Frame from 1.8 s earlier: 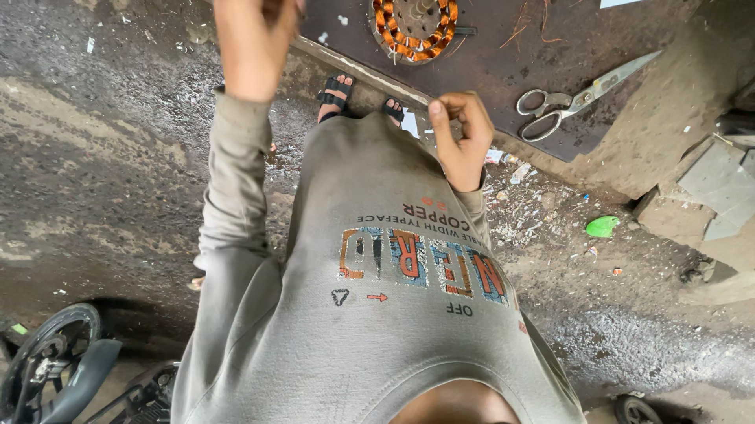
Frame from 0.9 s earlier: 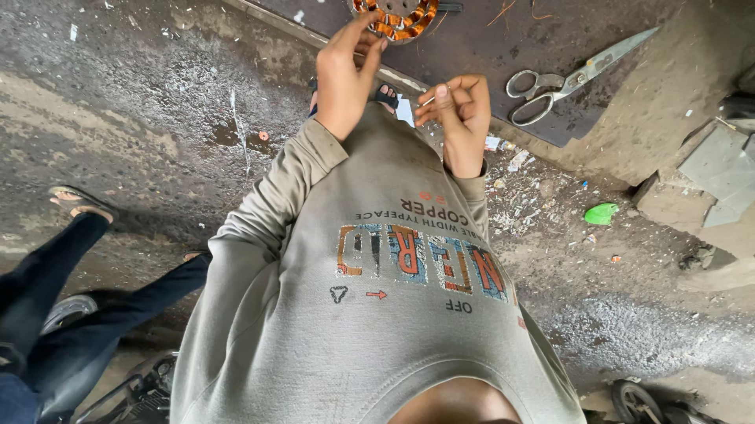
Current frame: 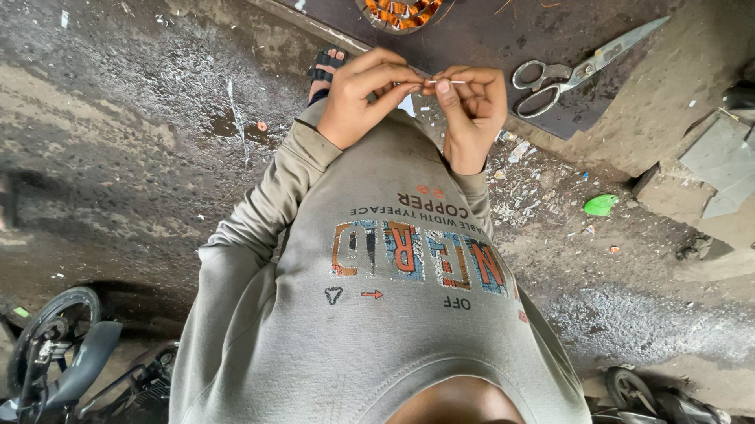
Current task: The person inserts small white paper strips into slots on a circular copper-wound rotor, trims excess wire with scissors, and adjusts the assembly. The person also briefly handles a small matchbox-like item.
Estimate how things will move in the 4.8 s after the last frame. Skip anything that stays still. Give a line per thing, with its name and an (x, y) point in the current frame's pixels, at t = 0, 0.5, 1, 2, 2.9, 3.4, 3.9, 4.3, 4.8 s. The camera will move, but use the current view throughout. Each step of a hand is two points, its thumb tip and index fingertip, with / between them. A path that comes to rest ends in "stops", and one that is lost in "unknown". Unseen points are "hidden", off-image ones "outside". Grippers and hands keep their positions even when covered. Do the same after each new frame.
thin white insulating sleeve: (448, 82) (447, 85) (443, 86) (426, 73) hidden hidden hidden hidden hidden
left hand: (410, 87)/(414, 75) (412, 86)/(417, 77) (414, 88)/(417, 77) (410, 76)/(419, 55) (340, 8)/outside outside outside outside (397, 94)/(397, 85)
right hand: (443, 83)/(457, 78) (442, 88)/(461, 83) (438, 88)/(456, 82) (420, 75)/(432, 76) (441, 72)/(444, 78) (446, 73)/(450, 76) (441, 72)/(446, 75) (439, 70)/(446, 72) (412, 93)/(410, 79)

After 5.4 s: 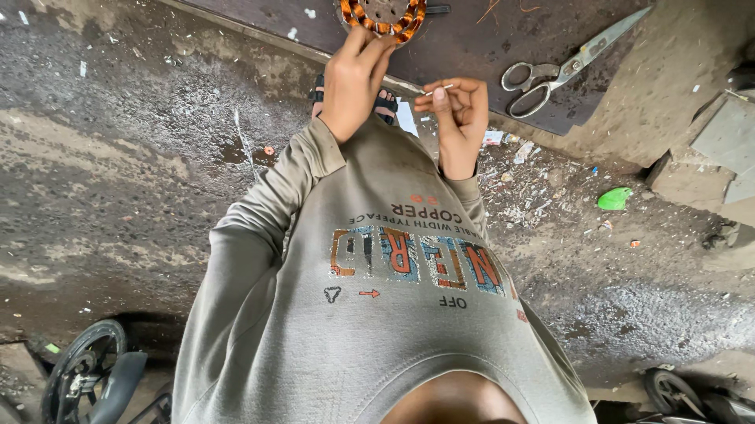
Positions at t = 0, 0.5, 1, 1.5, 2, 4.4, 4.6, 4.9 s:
thin white insulating sleeve: (439, 90) (452, 90) (452, 89) (440, 89) (432, 86) (406, 44) stops
left hand: (390, 51)/(393, 39) (416, 94)/(420, 84) (420, 94)/(422, 84) (422, 94)/(426, 68) (411, 90)/(428, 68) unknown
right hand: (440, 90)/(446, 84) (451, 95)/(464, 88) (449, 94)/(464, 85) (435, 95)/(447, 88) (426, 92)/(438, 85) (452, 88)/(461, 89) (446, 89)/(453, 89) (415, 112)/(419, 95)

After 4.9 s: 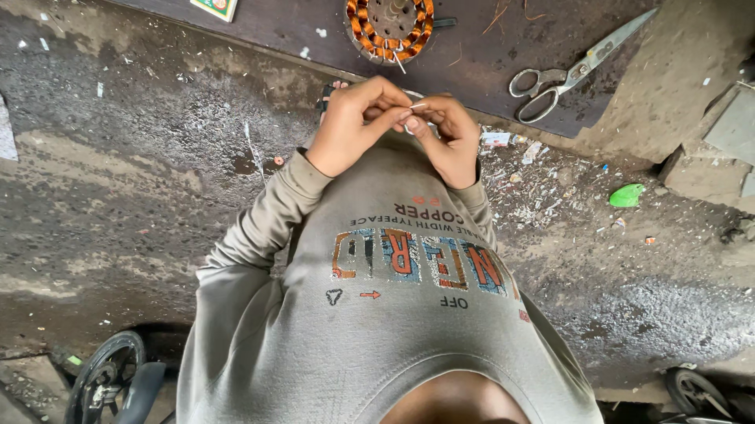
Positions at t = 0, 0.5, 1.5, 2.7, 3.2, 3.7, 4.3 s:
thin white insulating sleeve: (416, 107) (444, 103) (459, 94) (456, 92) (444, 92) (429, 92) (418, 94)
left hand: (402, 111)/(404, 102) (402, 75)/(398, 51) (420, 98)/(419, 88) (427, 91)/(426, 81) (427, 98)/(427, 80) (415, 88)/(413, 77) (407, 91)/(410, 81)
right hand: (413, 124)/(416, 108) (446, 104)/(450, 101) (454, 100)/(470, 96) (455, 97)/(467, 92) (441, 100)/(452, 95) (428, 99)/(438, 96) (423, 100)/(429, 97)

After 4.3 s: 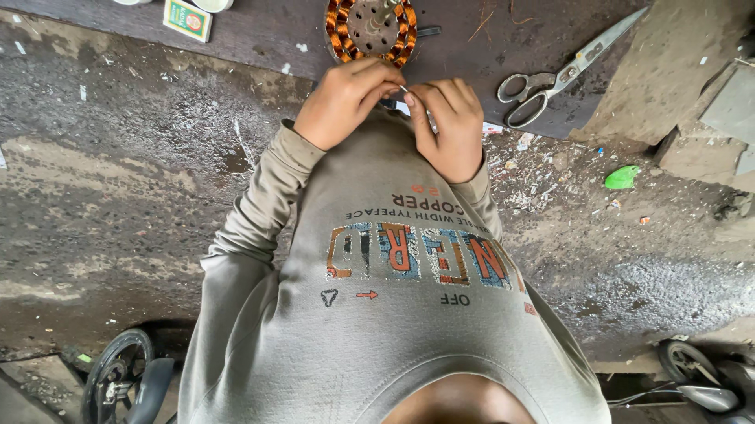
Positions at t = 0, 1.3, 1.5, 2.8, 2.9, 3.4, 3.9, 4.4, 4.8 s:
copper-wound circular rotor: (372, 26) (372, 26) (372, 26) (389, 39) (388, 38) (391, 39) (392, 42) (394, 43) (401, 37)
thin white insulating sleeve: (405, 90) (384, 51) (389, 55) (403, 56) (405, 58) (406, 58) (406, 59) (408, 58) hidden
left hand: (393, 86)/(395, 76) (369, 114)/(367, 100) (338, 63)/(314, 33) (373, 66)/(349, 25) (373, 66)/(348, 24) (376, 66)/(351, 26) (380, 67)/(357, 28) (379, 64)/(359, 26) (377, 57)/(356, 20)
right hand: (410, 96)/(416, 92) (392, 57)/(394, 54) (395, 57)/(397, 52) (406, 61)/(408, 54) (406, 62)/(408, 55) (406, 63)/(407, 56) (409, 65)/(410, 57) (410, 60)/(411, 55) (413, 60)/(418, 54)

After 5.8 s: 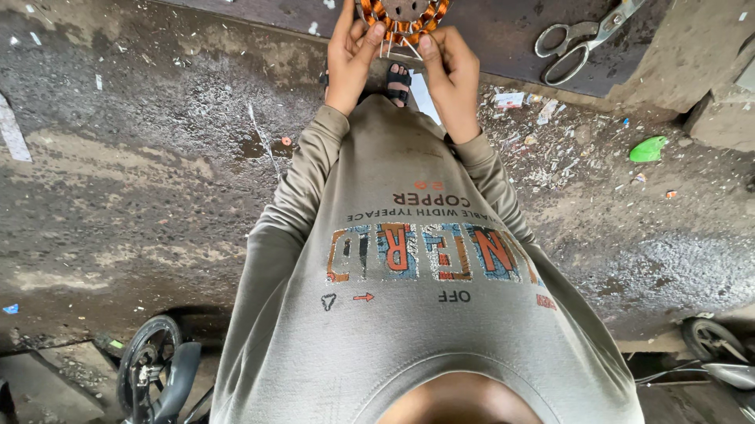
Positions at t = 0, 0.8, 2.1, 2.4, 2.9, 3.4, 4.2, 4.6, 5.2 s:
thin white insulating sleeve: (389, 47) (389, 47) (389, 47) (389, 47) (389, 47) (389, 47) (389, 47) (390, 43) (403, 35)
left hand: (378, 32)/outside (380, 34)/outside (387, 32)/outside (386, 30)/outside (384, 26)/outside (381, 13)/outside (375, 28)/outside (379, 32)/outside (383, 35)/outside
right hand: (424, 39)/(428, 51) (419, 52)/(424, 50) (414, 39)/(417, 31) (411, 43)/(417, 35) (410, 39)/(412, 30) (412, 27)/(416, 17) (409, 63)/(414, 38) (396, 46)/(397, 31) (399, 44)/(403, 29)

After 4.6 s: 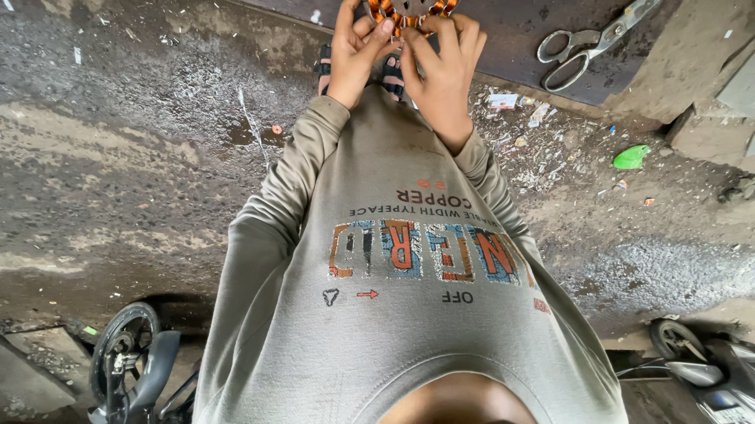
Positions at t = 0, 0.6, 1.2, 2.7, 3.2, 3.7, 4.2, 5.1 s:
thin white insulating sleeve: (393, 46) (393, 46) (393, 46) (406, 41) (410, 43) (408, 43) (399, 37) hidden
left hand: (386, 27)/outside (389, 30)/outside (390, 28)/outside (385, 25)/outside (386, 28)/outside (385, 28)/outside (387, 24)/outside outside
right hand: (406, 44)/(408, 29) (408, 42)/(413, 28) (436, 30)/(446, 35) (407, 42)/(408, 33) (413, 46)/(411, 36) (409, 47)/(411, 39) (403, 41)/(403, 31) outside

